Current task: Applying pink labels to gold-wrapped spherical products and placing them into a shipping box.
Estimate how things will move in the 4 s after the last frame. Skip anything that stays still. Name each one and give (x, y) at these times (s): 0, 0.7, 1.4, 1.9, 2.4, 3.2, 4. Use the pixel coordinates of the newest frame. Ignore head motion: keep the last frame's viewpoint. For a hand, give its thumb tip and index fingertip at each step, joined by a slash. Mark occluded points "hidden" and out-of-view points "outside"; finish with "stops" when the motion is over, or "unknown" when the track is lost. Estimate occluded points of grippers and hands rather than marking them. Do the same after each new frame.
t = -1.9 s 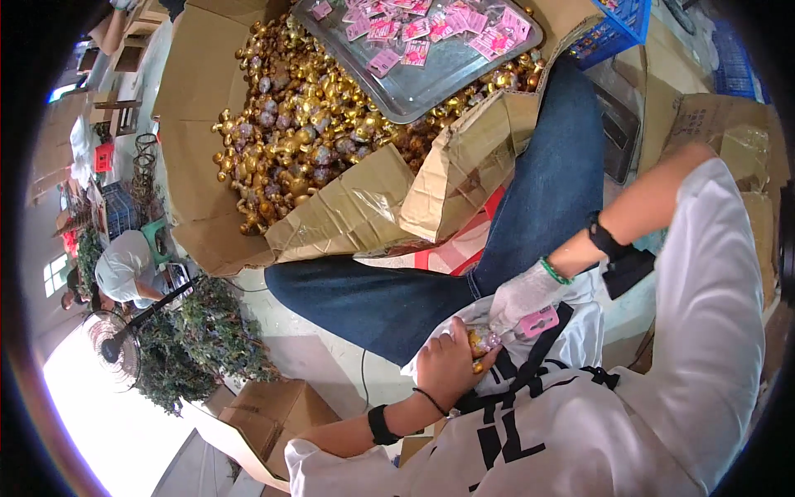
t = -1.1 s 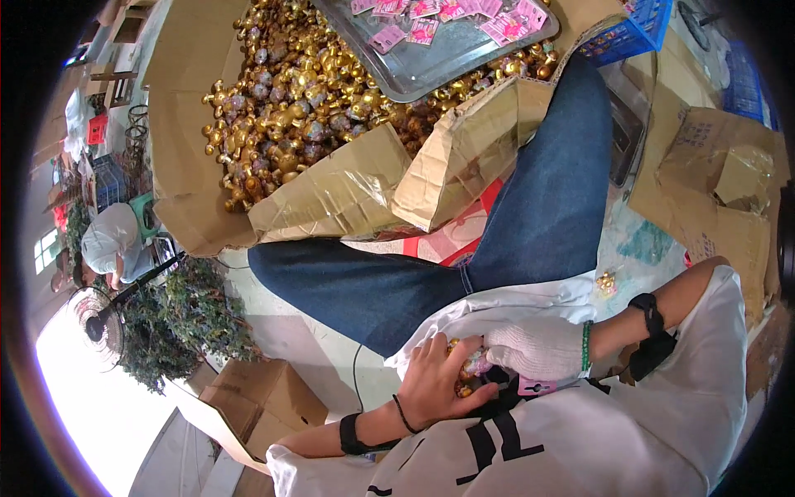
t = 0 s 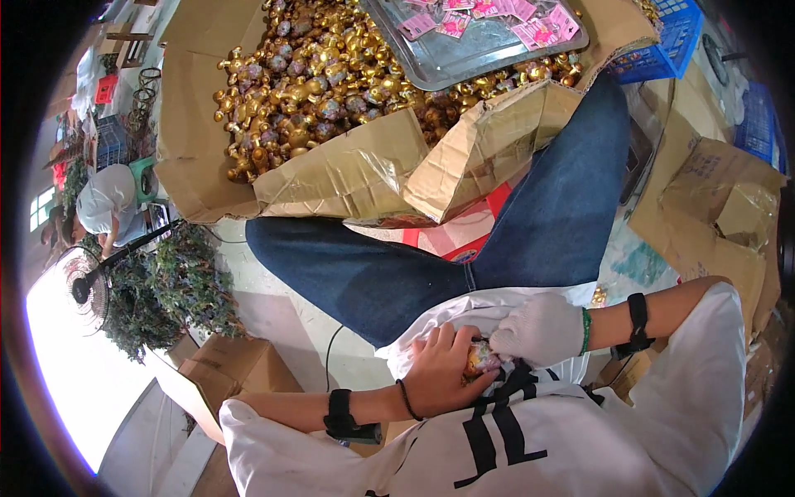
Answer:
gold bear-shaped toy: (478, 358) (472, 352) (478, 349) (479, 285) (687, 51) (665, 10) hidden
pink label tag: hidden hidden hidden (589, 312) (668, 125) (671, 17) hidden
left hand: (492, 376)/(475, 337) (487, 364)/(468, 329) (488, 361)/(472, 322) (491, 325)/(451, 246) (363, 197)/(322, 164) (354, 245)/(342, 236) (376, 107)/(353, 99)
right hand: (512, 351)/(510, 345) (488, 344)/(487, 341) (497, 353)/(501, 348) (529, 272)/(532, 271) (710, 43)/(697, 37) (658, 26)/(659, 17) (502, 18)/(499, 2)

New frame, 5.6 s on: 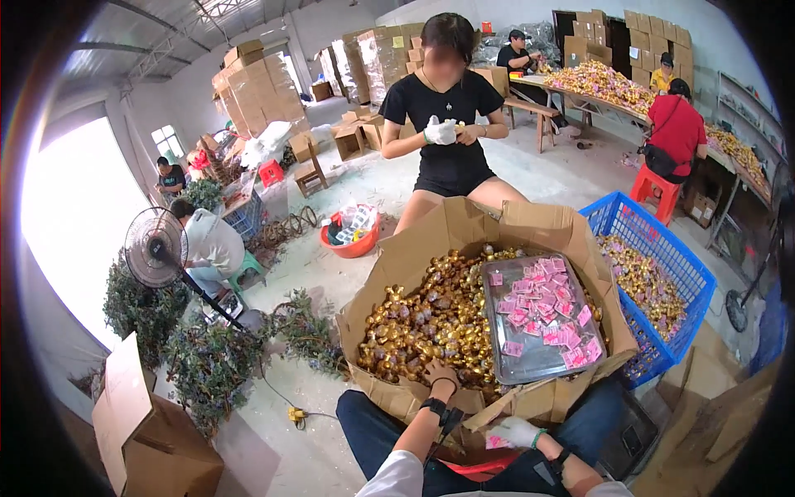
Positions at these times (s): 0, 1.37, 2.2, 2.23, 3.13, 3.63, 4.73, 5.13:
pink label tag: (497, 441) (491, 456) stops
left hand: (454, 380)/(441, 365) (458, 374)/(451, 379) (458, 374)/(449, 378) (457, 374)/(449, 378) (456, 374)/(450, 377) stops
right hand: (490, 433)/(497, 439) (482, 447)/(481, 449) stops

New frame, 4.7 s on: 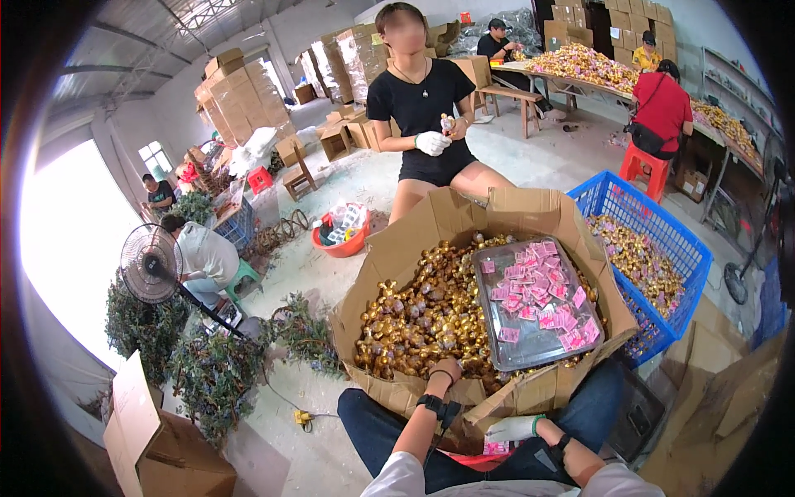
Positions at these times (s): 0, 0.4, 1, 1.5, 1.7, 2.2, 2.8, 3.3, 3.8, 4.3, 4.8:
pink label tag: (497, 447) (496, 448) (497, 448) (496, 447) (496, 447) (501, 451) (509, 425) hidden hidden hidden hidden
left hand: (459, 365)/(451, 369) (459, 366)/(449, 363) (452, 367)/(438, 362) (449, 380)/(440, 361) (445, 376)/(437, 357) (455, 363)/(441, 361) (456, 373)/(441, 356) (451, 370)/(436, 359) (453, 370)/(437, 358) (444, 379)/(437, 357) (438, 379)/(426, 362)
right hand: (488, 439)/(486, 440) (488, 441)/(485, 441) (488, 440)/(485, 441) (488, 440)/(485, 439) (487, 438)/(486, 439) (492, 448)/(497, 450) (509, 418)/(504, 417) (505, 405)/(496, 410) (504, 448)/(497, 450) (502, 448)/(496, 450) (496, 447)/(493, 450)

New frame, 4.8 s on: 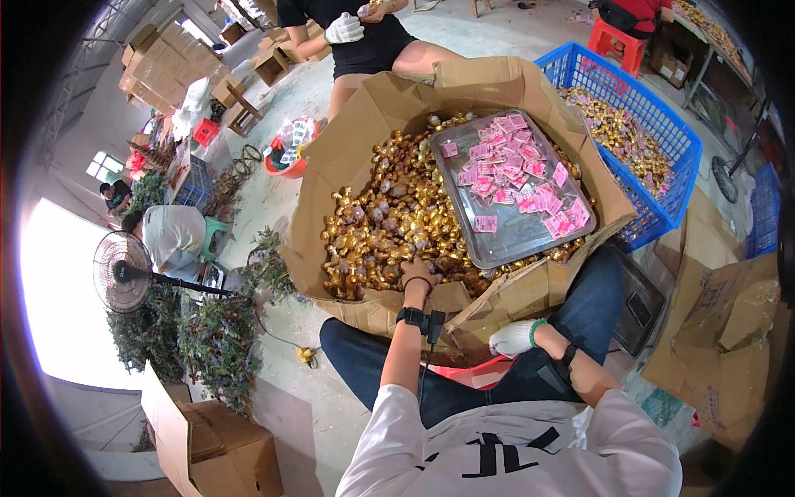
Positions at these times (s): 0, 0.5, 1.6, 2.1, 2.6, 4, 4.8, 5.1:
gold bear-shaped toy: hidden (441, 259) (472, 305) stops
left hand: (431, 280)/(416, 263) (453, 264)/(443, 255) (447, 312)/(456, 305) stops
right hand: (500, 352)/(498, 355) (502, 354)/(503, 357) (497, 338)/(500, 333) (497, 345)/(507, 347) (497, 344)/(507, 346) (499, 342)/(505, 343) (501, 356)/(506, 353) (483, 348)/(481, 352)

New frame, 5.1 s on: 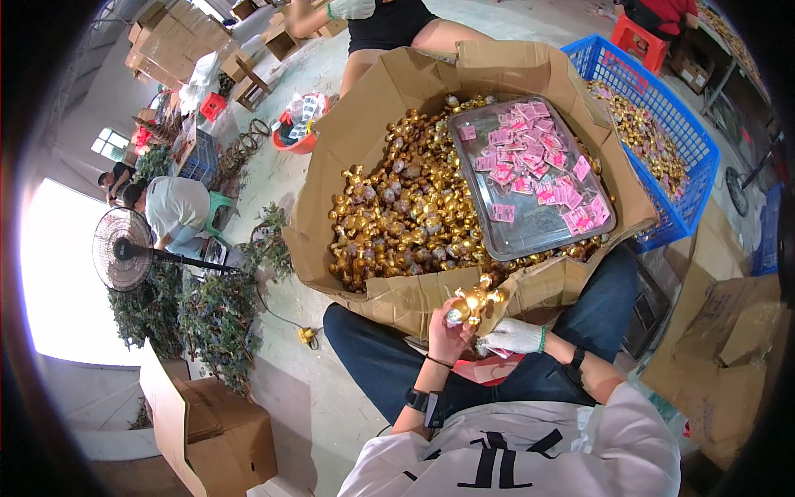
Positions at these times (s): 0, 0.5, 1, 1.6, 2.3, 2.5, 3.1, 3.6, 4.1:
pink label tag: (501, 352) (466, 356) (471, 353) (477, 349) (473, 361) (474, 361) hidden hidden (514, 454)
right hand: (484, 343)/(481, 347) (465, 336)/(464, 338) (463, 360)/(467, 353) (467, 361)/(459, 346) (457, 342)/(458, 353) (458, 345)/(462, 355) (474, 368)/(453, 350) (465, 358)/(458, 352) (505, 442)/(490, 443)

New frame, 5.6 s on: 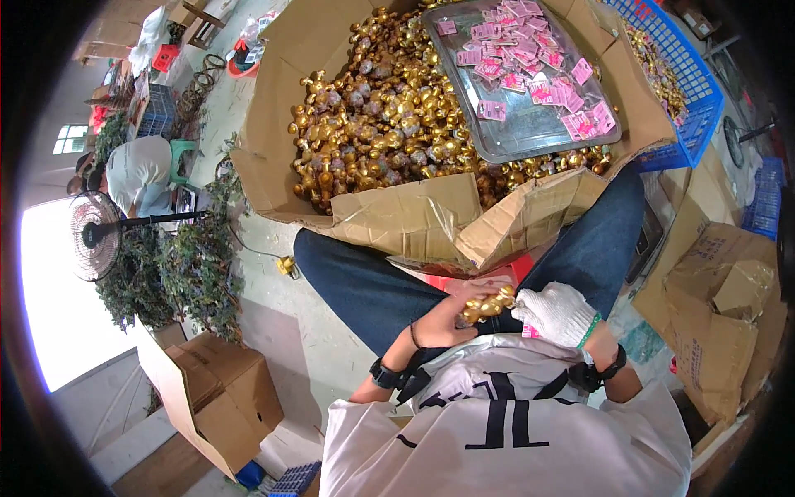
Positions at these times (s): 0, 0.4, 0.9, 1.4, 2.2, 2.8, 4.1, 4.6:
pink label tag: (530, 331) (522, 314) (522, 318) (521, 322) (514, 321) (513, 310) stops
gold bear-shaped toy: (488, 306) (496, 301) (503, 322) (496, 314) (486, 302) (482, 289) (477, 288) (475, 286)
left hand: (473, 329)/(495, 292) (490, 330)/(503, 285) (498, 341)/(535, 302) (490, 323)/(522, 282) (492, 316)/(493, 295) (488, 294)/(492, 289) (489, 290)/(485, 283) (487, 289)/(482, 284)
right hand: (520, 316)/(529, 305) (516, 298)/(520, 286) (512, 314)/(511, 303) (512, 313)/(517, 305) (503, 305)/(509, 296) (502, 296)/(503, 289) stops

